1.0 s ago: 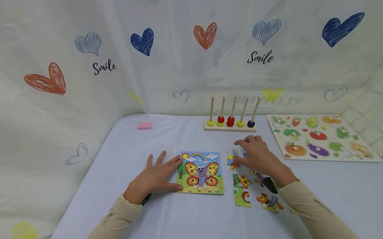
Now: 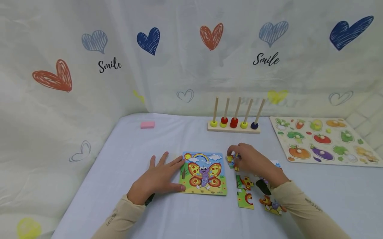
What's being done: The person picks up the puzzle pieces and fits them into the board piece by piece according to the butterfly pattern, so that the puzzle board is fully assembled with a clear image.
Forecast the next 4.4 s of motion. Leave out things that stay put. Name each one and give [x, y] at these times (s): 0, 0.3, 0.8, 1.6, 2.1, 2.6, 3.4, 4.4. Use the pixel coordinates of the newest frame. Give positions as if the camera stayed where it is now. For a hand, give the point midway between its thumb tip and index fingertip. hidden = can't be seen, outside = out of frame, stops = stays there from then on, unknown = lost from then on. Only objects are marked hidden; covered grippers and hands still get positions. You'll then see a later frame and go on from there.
sun corner puzzle piece: [233, 161] [223, 159] [202, 157] [189, 158] stops
right hand: [235, 160] [226, 155] [207, 153] [197, 155] [195, 158] [196, 157] [225, 146] [252, 161]

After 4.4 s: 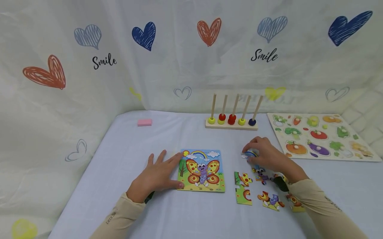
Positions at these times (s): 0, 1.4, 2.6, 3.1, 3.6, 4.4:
rainbow puzzle piece: [251, 155] [250, 157] [211, 151] [198, 155] stops
right hand: [250, 158] [257, 156] [219, 148] [206, 151] [204, 153] [204, 154]

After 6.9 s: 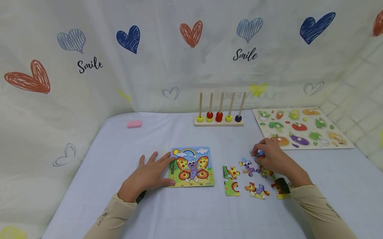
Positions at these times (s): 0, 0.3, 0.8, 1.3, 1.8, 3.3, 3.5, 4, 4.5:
cloud and wing tip puzzle piece: [259, 154] [258, 154] [257, 153] [233, 150] [212, 152] [200, 153] stops
right hand: [260, 160] [259, 159] [260, 152] [238, 147] [217, 147] [206, 151] [206, 150] [205, 150] [213, 147]

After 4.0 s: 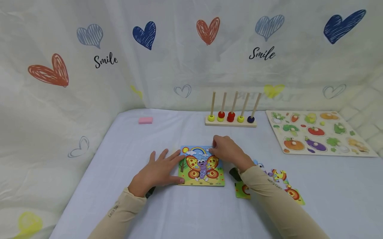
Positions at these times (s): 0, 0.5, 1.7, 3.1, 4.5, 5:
tree and wing puzzle piece: [242, 174] [242, 174] [241, 173] [240, 169] [205, 159] [192, 162]
right hand: [216, 150] [225, 148] [240, 169] [238, 174] [211, 158] [200, 160]

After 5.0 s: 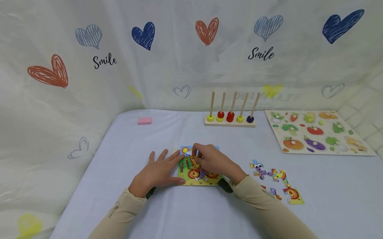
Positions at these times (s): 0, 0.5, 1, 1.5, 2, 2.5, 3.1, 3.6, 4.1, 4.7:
right hand: [199, 160] [194, 162] [194, 160] [193, 157] [195, 161] [198, 162] [212, 155] [226, 155] [242, 155] [260, 163]

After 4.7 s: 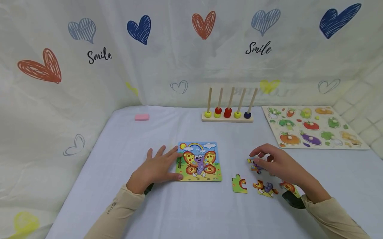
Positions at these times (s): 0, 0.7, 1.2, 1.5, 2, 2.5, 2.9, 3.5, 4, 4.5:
purple butterfly face puzzle piece: [256, 165] [258, 165] [257, 164] [256, 164] [256, 163] [258, 163] [257, 164] [236, 160] [216, 159] [202, 157]
right hand: [257, 159] [260, 168] [260, 171] [260, 171] [259, 170] [258, 166] [258, 161] [240, 154] [222, 150] [210, 150]

